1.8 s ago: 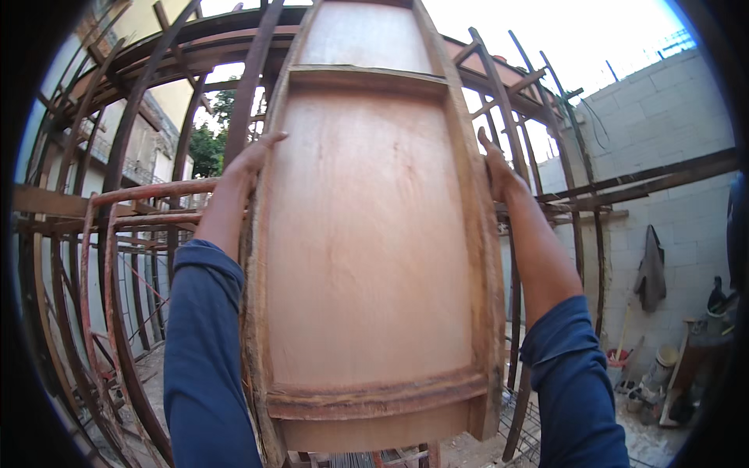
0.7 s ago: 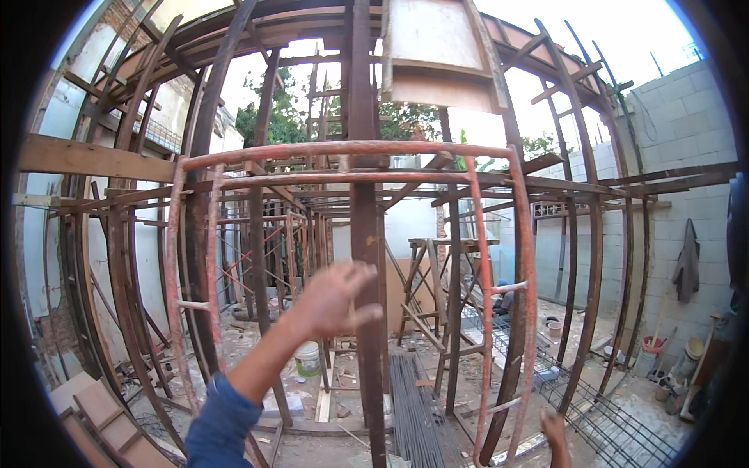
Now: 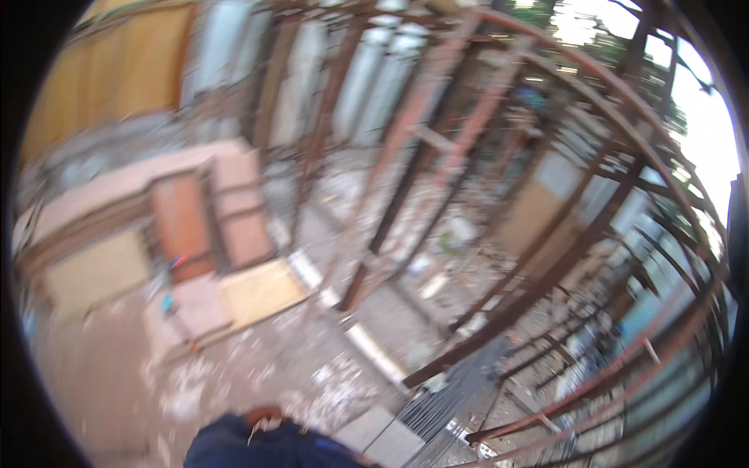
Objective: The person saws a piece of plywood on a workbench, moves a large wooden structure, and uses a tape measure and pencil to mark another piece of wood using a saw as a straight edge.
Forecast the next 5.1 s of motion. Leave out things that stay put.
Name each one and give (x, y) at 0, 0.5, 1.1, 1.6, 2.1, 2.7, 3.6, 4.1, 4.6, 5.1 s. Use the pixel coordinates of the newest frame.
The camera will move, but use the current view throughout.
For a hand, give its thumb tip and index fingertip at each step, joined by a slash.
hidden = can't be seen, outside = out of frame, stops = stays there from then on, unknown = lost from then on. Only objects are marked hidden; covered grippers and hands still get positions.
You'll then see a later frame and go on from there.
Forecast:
left hand: (291, 419)/(283, 421) (211, 431)/(207, 439) (170, 385)/(177, 394) (157, 298)/(164, 308) (114, 355)/(117, 363) (78, 399)/(80, 404) unknown
right hand: (402, 456)/(396, 460) (353, 429)/(353, 430) (295, 440)/(296, 440) (231, 418)/(233, 418) (210, 428)/(214, 426) (153, 402)/(154, 397) (36, 274)/(37, 269) unknown

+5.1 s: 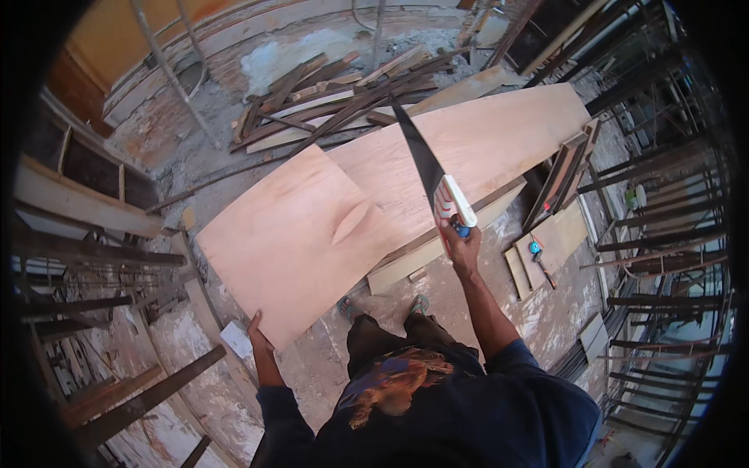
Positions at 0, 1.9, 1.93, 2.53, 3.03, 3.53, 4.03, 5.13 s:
small square timber-framed plywood panel: (298, 240) (514, 166) (515, 163) (502, 149) (494, 145) (494, 145) (494, 145) (486, 145)
hand saw with stars-and-stripes handle: (435, 178) (570, 252) (569, 264) (505, 382) (491, 386) (477, 388) (464, 391) (551, 315)
left hand: (263, 309)/(268, 304) (491, 206)/(503, 185) (487, 199)/(501, 179) (460, 159)/(466, 145) (425, 264)/(431, 242) (421, 287)/(421, 273) (455, 310)/(458, 299) (480, 198)/(489, 189)
right hand: (446, 221)/(450, 218) (561, 291)/(563, 291) (559, 298)/(561, 298) (490, 393)/(492, 393) (454, 378)/(452, 380) (447, 387)/(444, 391) (457, 401)/(455, 401) (547, 336)/(544, 334)

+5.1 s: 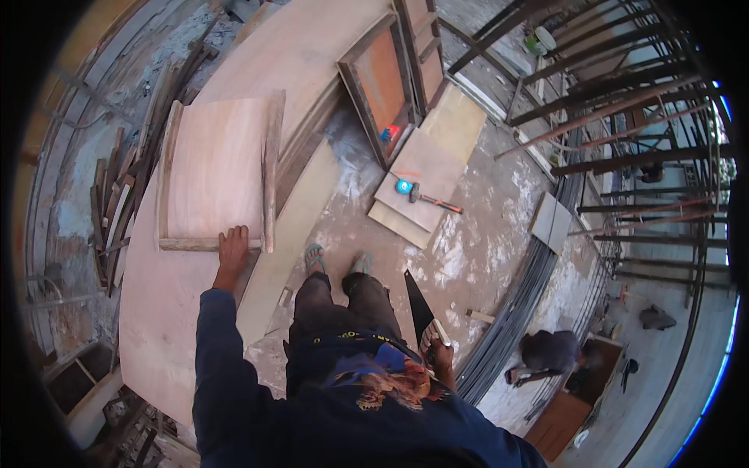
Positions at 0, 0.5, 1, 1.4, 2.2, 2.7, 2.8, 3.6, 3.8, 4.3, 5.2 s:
small square timber-framed plywood panel: (219, 173) (244, 119) (192, 131) (222, 183) (219, 176) (216, 178) (217, 178) (195, 183) (170, 197) (193, 183) (197, 190)
hand saw with stars-and-stripes handle: (424, 318) (430, 256) (408, 212) (394, 252) (365, 197) (305, 92) (305, 85) (292, 75) stops
blue and pink tape measure: (404, 186) (404, 186) (404, 186) (404, 186) (404, 186) (404, 186) (404, 186) (404, 186) (406, 185) (376, 214) (338, 177)
left hand: (244, 247)/(245, 231) (302, 138)/(283, 97) (94, 158)/(100, 146) (146, 235)/(155, 222) (263, 230)/(229, 199) (251, 251)/(224, 210) (252, 252)/(223, 210) (226, 269)/(195, 231) (210, 280)/(191, 264) (231, 274)/(205, 244) (220, 248)/(209, 230)
right hand: (434, 338)/(433, 333) (435, 264)/(438, 270) (412, 229)/(414, 228) (427, 257)/(428, 257) (366, 216)/(379, 210) (323, 129)/(319, 120) (318, 113)/(313, 105) (385, 215)/(399, 211) (399, 200)/(403, 186) (370, 217)/(379, 218) (344, 162)/(334, 159)

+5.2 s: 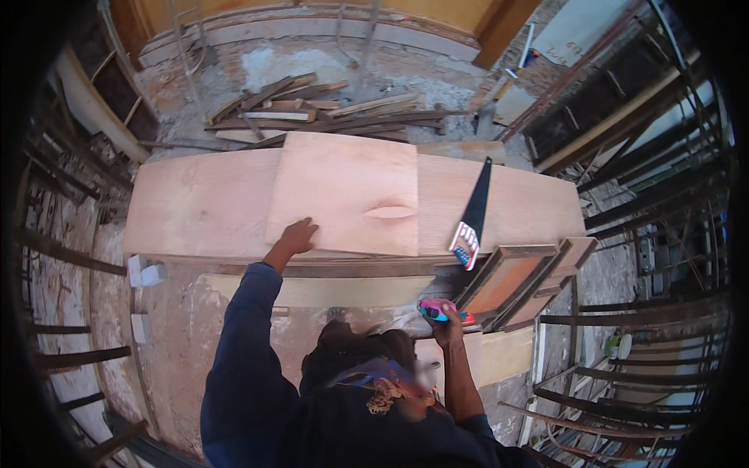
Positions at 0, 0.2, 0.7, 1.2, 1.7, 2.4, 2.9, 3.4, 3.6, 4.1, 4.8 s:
blue and pink tape measure: (433, 309) (390, 293) (392, 264) (444, 247) (443, 248) (429, 247) (428, 247) (429, 246) (430, 250) (439, 245) (431, 241)
left hand: (313, 240)/(322, 222) (355, 264)/(353, 264) (267, 258)/(265, 257) (258, 240)/(255, 240) (260, 241)/(258, 242) (257, 238)/(257, 241) (257, 238)/(257, 241) (260, 238)/(256, 239) (264, 238)/(259, 235) (286, 253)/(275, 236) (366, 256)/(377, 240)
right hand: (446, 305)/(441, 295) (393, 289)/(397, 279) (403, 255)/(400, 256) (454, 239)/(451, 241) (451, 242)/(448, 244) (436, 238)/(433, 243) (438, 238)/(432, 245) (440, 239)/(432, 247) (443, 243)/(435, 249) (422, 239)/(447, 242) (420, 236)/(444, 235)

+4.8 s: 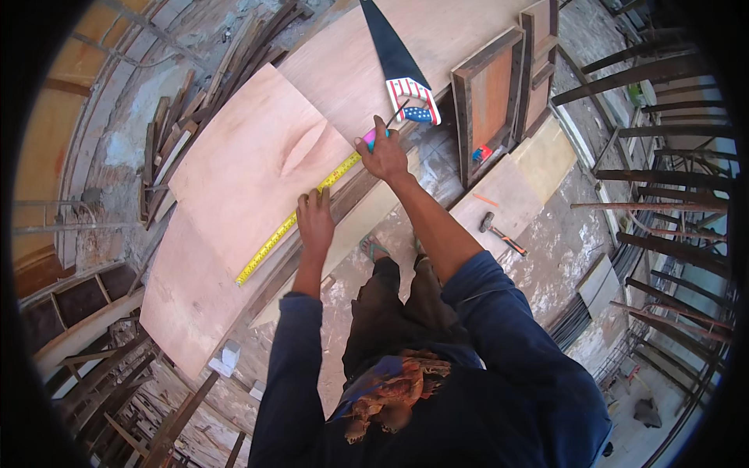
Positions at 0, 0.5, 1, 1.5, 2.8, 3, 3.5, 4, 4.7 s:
blue and pink tape measure: (372, 139) (360, 137) (301, 147) (317, 135) (346, 130) (348, 126) (343, 127) (343, 130) (326, 122)
orange carpenter pencil: (485, 200) (485, 200) (485, 200) (486, 198) (490, 314) (487, 311) (510, 311) (501, 322) (505, 319)
left hand: (330, 208)/(324, 185) (346, 179)/(352, 155) (314, 182)/(306, 162) (329, 178)/(310, 156) (329, 177)/(336, 146) (334, 174)/(340, 142) (325, 173)/(329, 137) (331, 180)/(331, 142) (324, 175)/(321, 138)
right hand: (357, 143)/(382, 117) (383, 167)/(406, 137) (473, 221)/(474, 226) (480, 202)/(474, 210) (477, 325)/(476, 327) (475, 321)/(472, 324) (496, 317)/(493, 321) (491, 332)/(489, 336) (491, 327)/(489, 331)

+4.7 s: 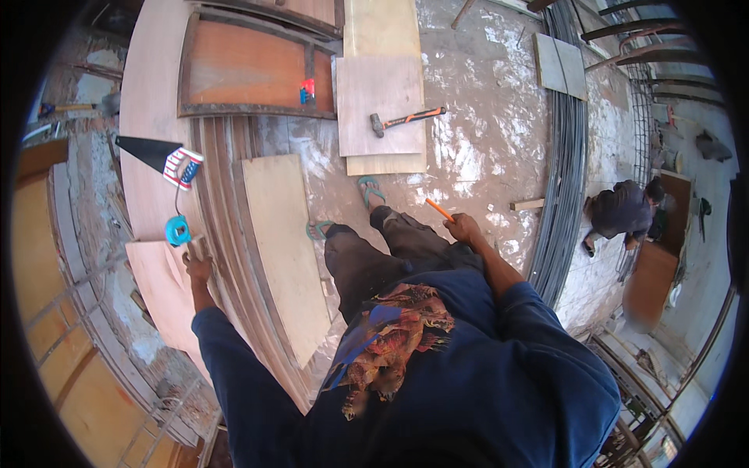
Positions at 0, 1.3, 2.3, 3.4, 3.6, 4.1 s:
blue and pink tape measure: (178, 230) (198, 227) (193, 233) (204, 227) (194, 221) (193, 222)
orange carpenter pencil: (440, 211) (295, 148) (336, 128) (227, 126) (202, 171) (181, 227)
left hand: (211, 256)/(188, 239) (232, 243)/(200, 242) (229, 246)/(197, 243) (237, 244)/(204, 242) (230, 238)/(197, 238) (227, 243)/(201, 238)
right hand: (445, 222)/(452, 224) (309, 147)/(319, 144) (337, 141)/(356, 142) (236, 134)/(254, 129) (218, 180)/(216, 164) (201, 219)/(177, 215)

